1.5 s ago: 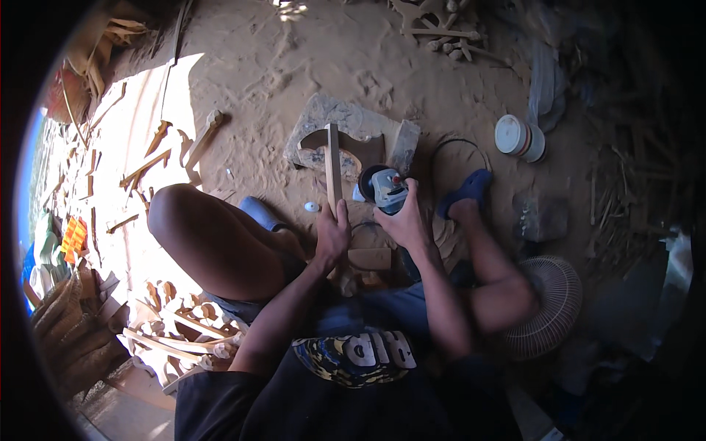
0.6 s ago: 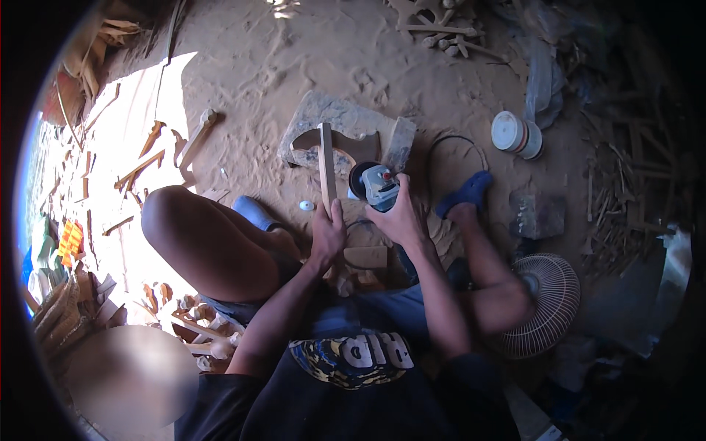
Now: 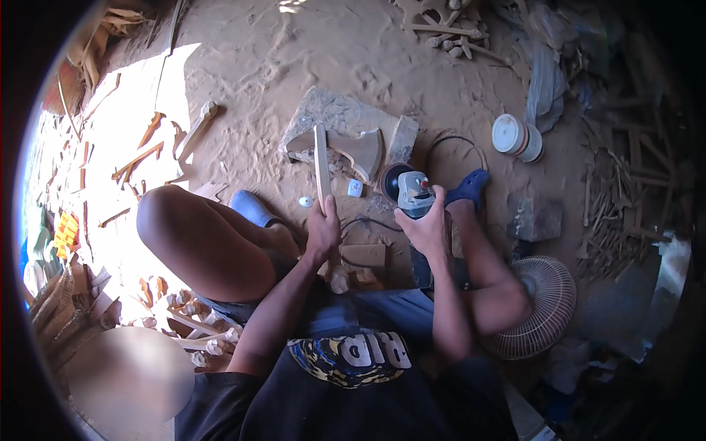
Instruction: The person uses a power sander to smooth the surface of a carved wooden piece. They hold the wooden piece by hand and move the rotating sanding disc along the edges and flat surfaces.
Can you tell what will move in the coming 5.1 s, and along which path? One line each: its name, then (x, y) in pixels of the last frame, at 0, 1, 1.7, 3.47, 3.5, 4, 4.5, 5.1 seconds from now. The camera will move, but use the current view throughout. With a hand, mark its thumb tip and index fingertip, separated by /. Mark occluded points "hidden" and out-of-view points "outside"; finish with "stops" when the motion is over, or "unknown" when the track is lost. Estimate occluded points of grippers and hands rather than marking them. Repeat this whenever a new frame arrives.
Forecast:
carved wooden axe: (323, 176) (329, 173) (328, 174) (325, 175) (324, 175) (330, 165) (343, 130) (352, 154)
angle grinder with sanding disc: (418, 209) (370, 170) (388, 193) (403, 191) (412, 189) (482, 208) (499, 220) (494, 217)
left hand: (331, 197)/(334, 209) (342, 200)/(333, 209) (341, 211)/(330, 211) (339, 211)/(332, 209) (338, 211)/(331, 208) (342, 200)/(333, 197) (342, 169)/(333, 170) (332, 175)/(331, 174)
right hand: (399, 212)/(431, 188) (357, 176)/(382, 139) (375, 197)/(402, 169) (386, 191)/(419, 166) (393, 189)/(427, 165) (488, 191)/(485, 183) (516, 208)/(507, 195) (478, 209)/(514, 201)

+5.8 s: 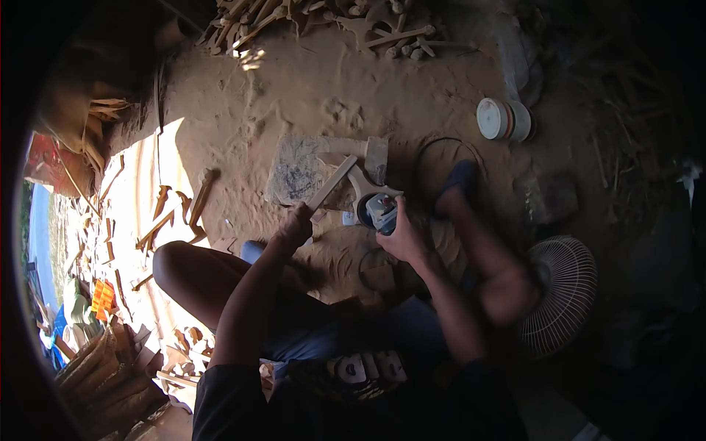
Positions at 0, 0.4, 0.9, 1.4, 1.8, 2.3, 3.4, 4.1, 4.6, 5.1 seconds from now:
carved wooden axe: (328, 187) (311, 187) (331, 187) (312, 165) (322, 156) (338, 168) (353, 166) stops
angle grinder with sanding disc: (387, 226) (371, 230) (427, 214) (444, 203) (453, 206) (415, 206) (396, 212) (403, 216) (404, 212) (410, 204)
left hand: (304, 212)/(305, 215) (291, 216)/(294, 212) (307, 217)/(313, 213) (280, 186)/(290, 170) (294, 143)/(306, 136) (318, 205)/(298, 201) (332, 201)/(327, 211) (331, 198)/(323, 212) stops
right hand: (377, 234)/(397, 194) (366, 240)/(382, 199) (415, 218)/(445, 193) (426, 205)/(462, 185) (433, 207)/(471, 186) (396, 209)/(430, 177) (388, 219)/(404, 179) (392, 222)/(411, 185) (395, 218)/(414, 181) (400, 209)/(423, 177)

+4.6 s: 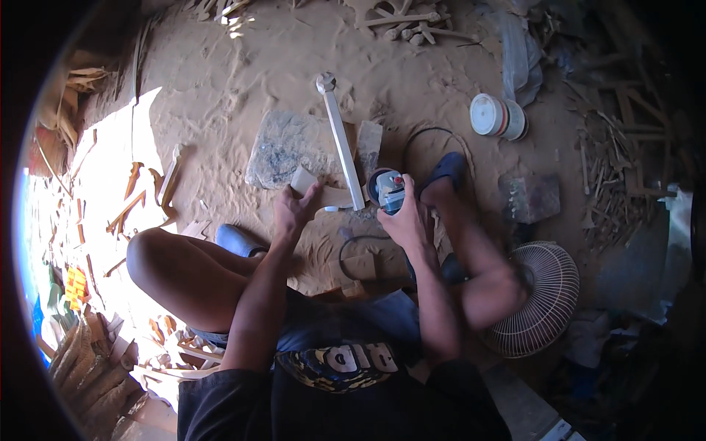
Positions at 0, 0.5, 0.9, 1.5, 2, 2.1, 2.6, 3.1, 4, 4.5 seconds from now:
carved wooden axe: (343, 150) (346, 151) (357, 140) (367, 139) (367, 140) (368, 139) (366, 138) (365, 140) (338, 145) (341, 146)
angle grinder with sanding disc: (395, 205) (401, 197) (399, 198) (390, 200) (388, 197) (388, 194) (405, 193) (407, 191) (396, 217) (386, 221)
left hand: (319, 186)/(306, 199) (320, 183)/(305, 198) (318, 171)/(298, 173) (326, 170)/(304, 166) (326, 171)/(304, 164) (327, 173)/(304, 166) (324, 173)/(299, 170) (325, 171)/(301, 169) (332, 195)/(335, 179) (340, 196)/(336, 182)
right hand: (385, 210)/(408, 174) (390, 202)/(416, 170) (389, 201)/(415, 167) (381, 208)/(406, 175) (381, 205)/(402, 166) (381, 204)/(401, 166) (394, 198)/(420, 170) (398, 198)/(423, 172) (387, 224)/(410, 192) (376, 228)/(397, 193)

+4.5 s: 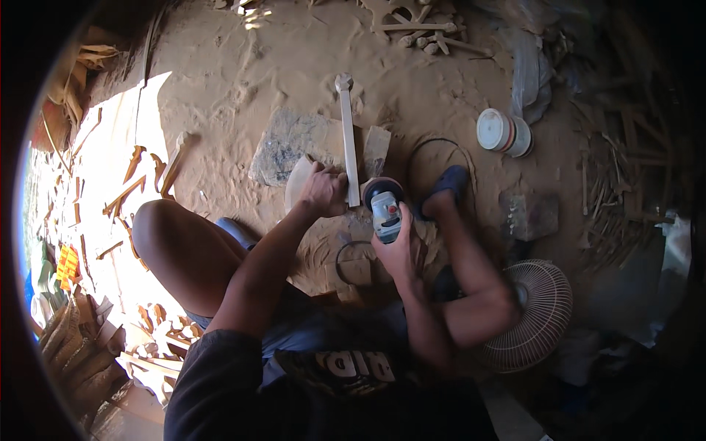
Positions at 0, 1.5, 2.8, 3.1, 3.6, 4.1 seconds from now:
carved wooden axe: (350, 150) (351, 152) (329, 104) (343, 112) (352, 201) (354, 199)
angle grinder with sanding disc: (388, 229) (428, 205) (481, 214) (485, 211) (419, 193) (370, 165)
left hand: (344, 200)/(342, 186) (340, 197)/(343, 188) (298, 115)/(302, 104) (307, 70)/(299, 72) (333, 158)/(326, 164) (335, 160)/(329, 162)
right hand: (378, 235)/(402, 202) (410, 195)/(435, 175) (514, 197)/(490, 182) (515, 205)/(494, 185) (398, 197)/(434, 168) (359, 175)/(385, 139)

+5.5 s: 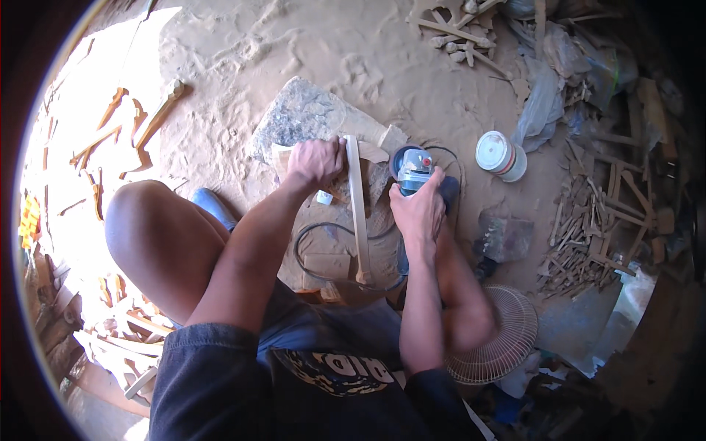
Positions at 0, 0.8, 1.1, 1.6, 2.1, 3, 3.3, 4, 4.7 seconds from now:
angle grinder with sanding disc: (415, 186) (410, 162) (410, 162) (429, 178) (420, 196) (385, 194) (387, 202) (400, 197) (420, 196)
left hand: (344, 144)/(332, 152) (345, 141)/(333, 151) (346, 141)/(335, 151) (344, 142)/(337, 148) (343, 142)/(333, 148) (339, 150)/(335, 142) stops
right hand: (398, 188)/(438, 172) (386, 151)/(418, 110) (382, 150)/(412, 108) (405, 161)/(433, 136) (404, 196)/(442, 173) (371, 200)/(407, 170) (374, 205)/(411, 180) (383, 196)/(422, 174) (406, 185)/(431, 167)

